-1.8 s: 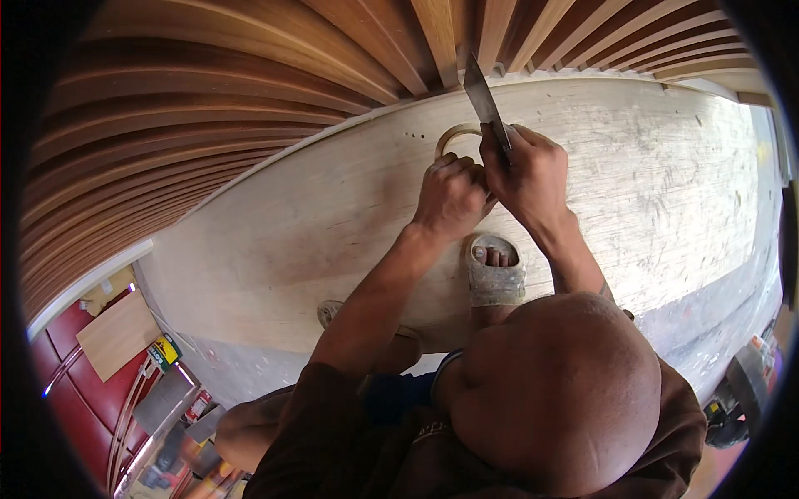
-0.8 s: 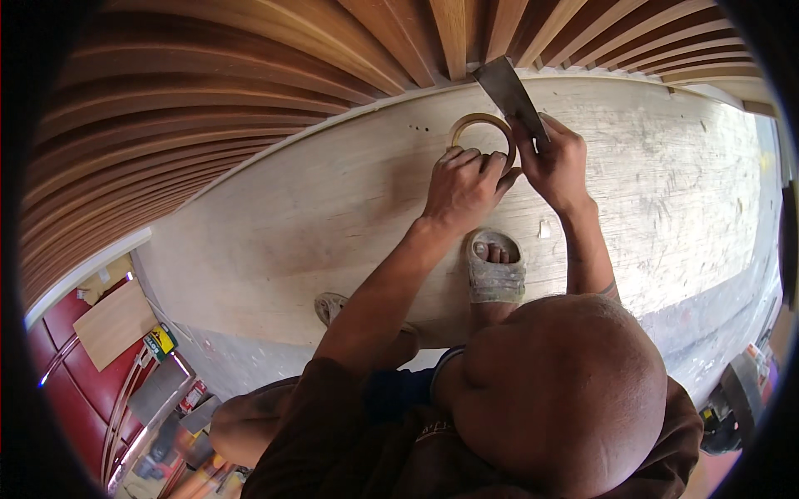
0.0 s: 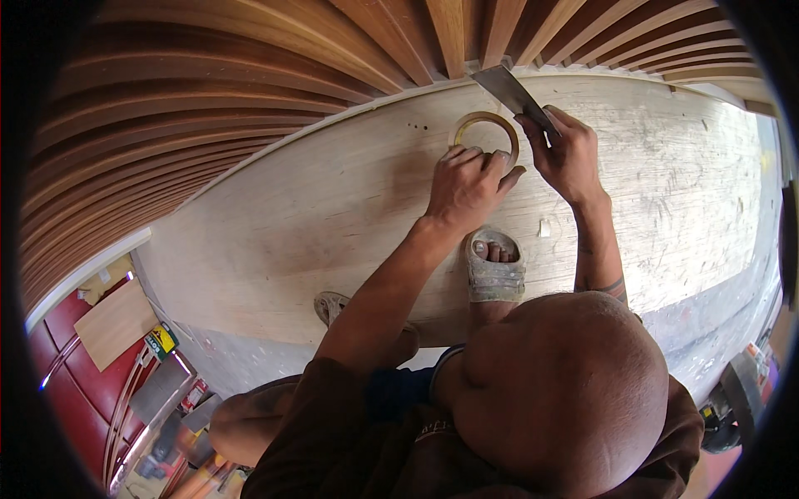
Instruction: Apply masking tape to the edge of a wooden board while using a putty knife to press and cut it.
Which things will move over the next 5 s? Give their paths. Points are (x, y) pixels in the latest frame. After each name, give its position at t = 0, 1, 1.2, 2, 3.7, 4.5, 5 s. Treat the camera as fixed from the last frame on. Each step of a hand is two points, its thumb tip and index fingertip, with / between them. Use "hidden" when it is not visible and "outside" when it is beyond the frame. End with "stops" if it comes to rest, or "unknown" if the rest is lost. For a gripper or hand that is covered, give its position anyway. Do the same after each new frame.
roll of masking tape: (483, 143) (487, 144) (487, 144) (486, 144) (492, 142) (490, 148) (421, 176)
metal putty knife: (517, 100) (513, 107) (513, 107) (511, 106) (516, 86) (546, 98) (516, 91)
left hand: (518, 170)/(500, 163) (516, 170)/(506, 161) (515, 170)/(505, 161) (515, 169)/(505, 162) (526, 169)/(512, 161) (525, 173)/(507, 167) (462, 185)/(443, 186)
right hand: (524, 121)/(522, 111) (514, 129)/(516, 114) (514, 128)/(515, 112) (515, 128)/(515, 108) (529, 106)/(523, 94) (546, 123)/(547, 125) (522, 118)/(521, 114)

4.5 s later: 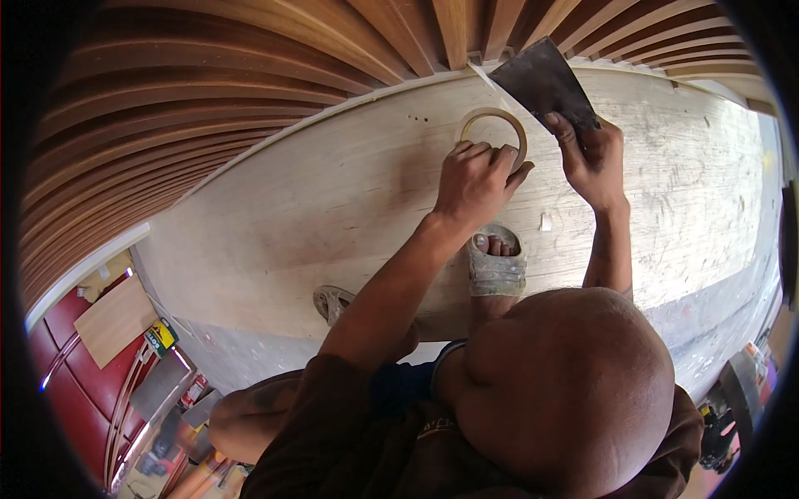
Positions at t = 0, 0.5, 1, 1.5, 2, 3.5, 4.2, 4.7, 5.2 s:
roll of masking tape: (492, 140) (422, 168) (488, 150) (506, 138) (507, 138) (505, 141) (505, 142) (503, 142) (497, 148)
metal putty knife: (549, 90) (519, 83) (524, 97) (513, 87) (516, 87) (519, 84) (526, 82) (521, 85) (549, 78)
left hand: (527, 166)/(509, 159) (463, 178)/(444, 178) (518, 172)/(507, 168) (527, 167)/(527, 169) (529, 167)/(524, 169) (537, 167)/(524, 164) (540, 166)/(527, 159) (539, 166)/(525, 159) (531, 175)/(518, 168)
right hand: (549, 115)/(550, 117) (525, 110)/(524, 106) (526, 126)/(526, 119) (520, 116)/(519, 108) (520, 112)/(522, 106) (529, 106)/(528, 99) (537, 104)/(535, 98) (532, 112)/(530, 105) (548, 105)/(550, 108)

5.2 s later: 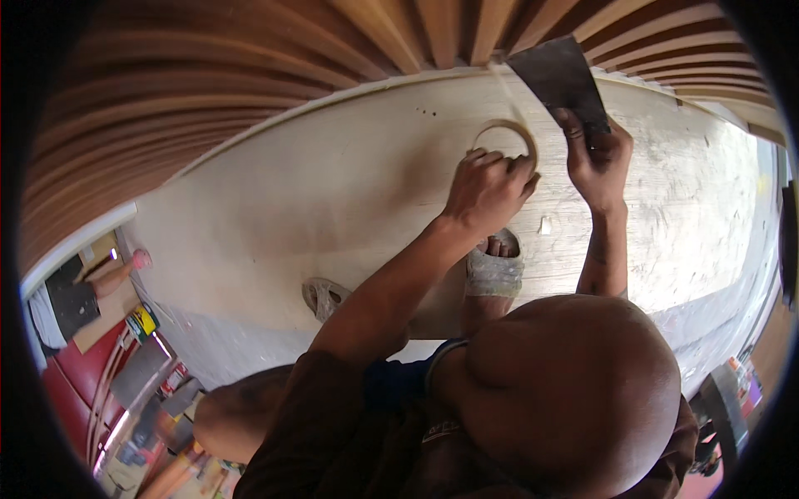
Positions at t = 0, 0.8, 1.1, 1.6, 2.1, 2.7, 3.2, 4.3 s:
roll of masking tape: (504, 150) (446, 172) (436, 171) (430, 173) (399, 166) (336, 121) (335, 116) (344, 121)
metal putty knife: (564, 85) (492, 89) (480, 90) (510, 86) (508, 90) (501, 94) (462, 161) (522, 91)
left hand: (536, 179)/(524, 170) (478, 188)/(464, 184) (467, 188)/(456, 185) (461, 188)/(450, 184) (432, 173)/(419, 178) (365, 104)/(353, 118) (361, 95)/(352, 111) (376, 99)/(366, 126)
right hand: (561, 111)/(562, 114) (507, 119)/(508, 100) (493, 129)/(493, 106) (522, 112)/(522, 98) (515, 114)/(517, 113) (504, 119)/(511, 125) (460, 166)/(462, 148) (517, 119)/(520, 115)

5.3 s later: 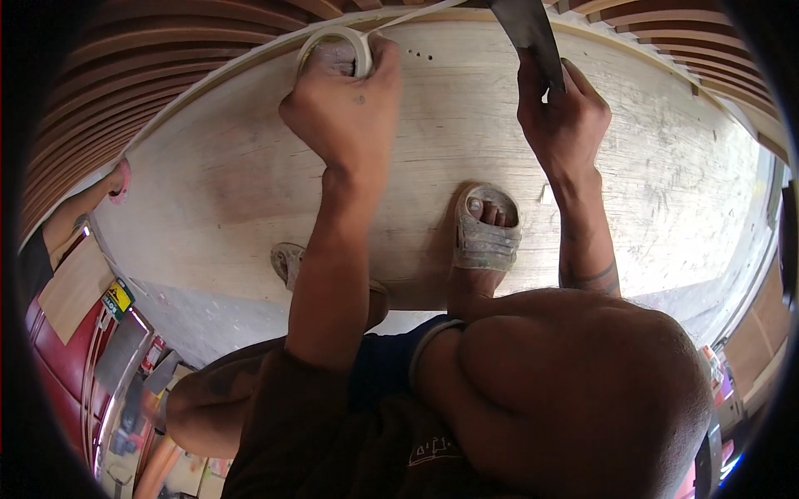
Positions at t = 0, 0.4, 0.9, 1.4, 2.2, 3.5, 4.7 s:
roll of masking tape: (335, 57) (379, 48) (425, 66) (423, 54) (425, 50) (422, 50) (404, 51)
metal putty knife: (532, 37) (555, 71) (519, 29) (513, 22) (516, 36) (531, 49) (505, 15)
left hand: (377, 37)/(363, 63) (439, 44)/(412, 50) (478, 97)/(450, 78) (464, 87)/(446, 61) (470, 79)/(449, 57) (462, 74)/(449, 50) (457, 64)/(432, 49)
right hand: (522, 59)/(528, 62) (530, 95)/(537, 110) (506, 63)/(516, 78) (497, 45)/(503, 70) (514, 63)/(525, 83) (519, 83)/(527, 102) (494, 48)/(505, 68)

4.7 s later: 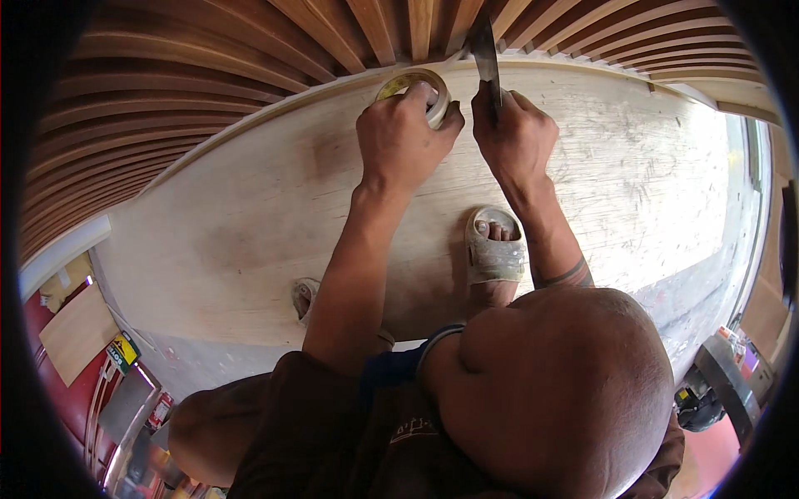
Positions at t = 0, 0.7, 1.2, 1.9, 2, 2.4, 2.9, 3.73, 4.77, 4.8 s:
roll of masking tape: (413, 100) (410, 95) (410, 94) (424, 101) (434, 107) (413, 97) (427, 99) (419, 107) (424, 99) (423, 97)
metal putty knife: (486, 62) (485, 69) (484, 77) (487, 66) (488, 66) (471, 68) (469, 73) (448, 76) (456, 62) (454, 59)
left hand: (455, 107)/(434, 97) (452, 103)/(432, 98) (451, 102)/(433, 90) (462, 117)/(446, 98) (464, 123)/(450, 104) (448, 107)/(432, 99) (462, 116)/(445, 104) (453, 122)/(440, 110) (451, 114)/(436, 106) (450, 113)/(435, 105)
right hand: (481, 90)/(491, 106) (477, 98)/(488, 110) (477, 102)/(484, 117) (479, 94)/(489, 107) (480, 92)/(488, 105) (463, 95)/(475, 106) (468, 101)/(480, 106) (468, 116)/(473, 111) (476, 109)/(483, 99) (473, 106)/(481, 97)

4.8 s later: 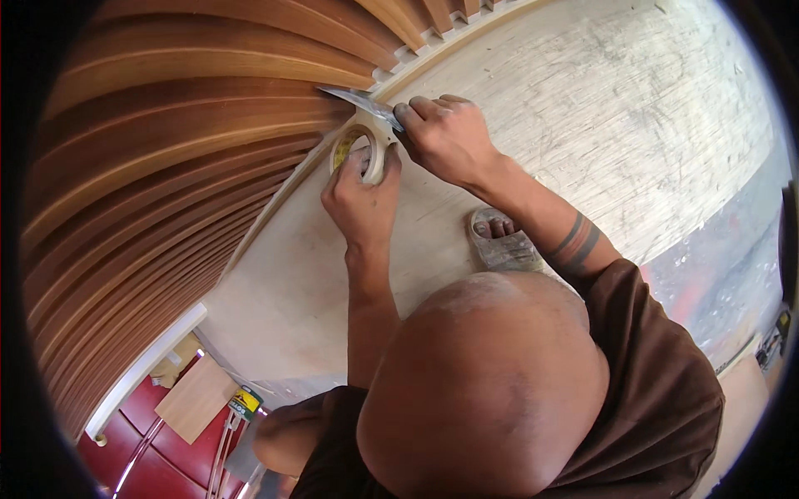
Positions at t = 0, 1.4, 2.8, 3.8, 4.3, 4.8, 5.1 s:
roll of masking tape: (360, 151) (368, 138) (365, 148) (364, 160) (369, 159) (354, 175) (336, 181)
metal putty knife: (363, 105) (388, 94) (395, 100) (371, 117) (391, 103) (387, 104) (371, 118)
left hand: (390, 150)/(373, 150) (398, 158)/(389, 152) (401, 143)/(382, 145) (393, 153)/(375, 154) (399, 150)/(375, 151) (384, 153)/(371, 162) (357, 153)/(349, 170)
right hand: (407, 132)/(407, 121) (389, 118)/(405, 127) (414, 122)/(422, 118) (400, 142)/(392, 120) (409, 119)/(414, 111) (404, 121)/(418, 116) (401, 146)/(400, 132)

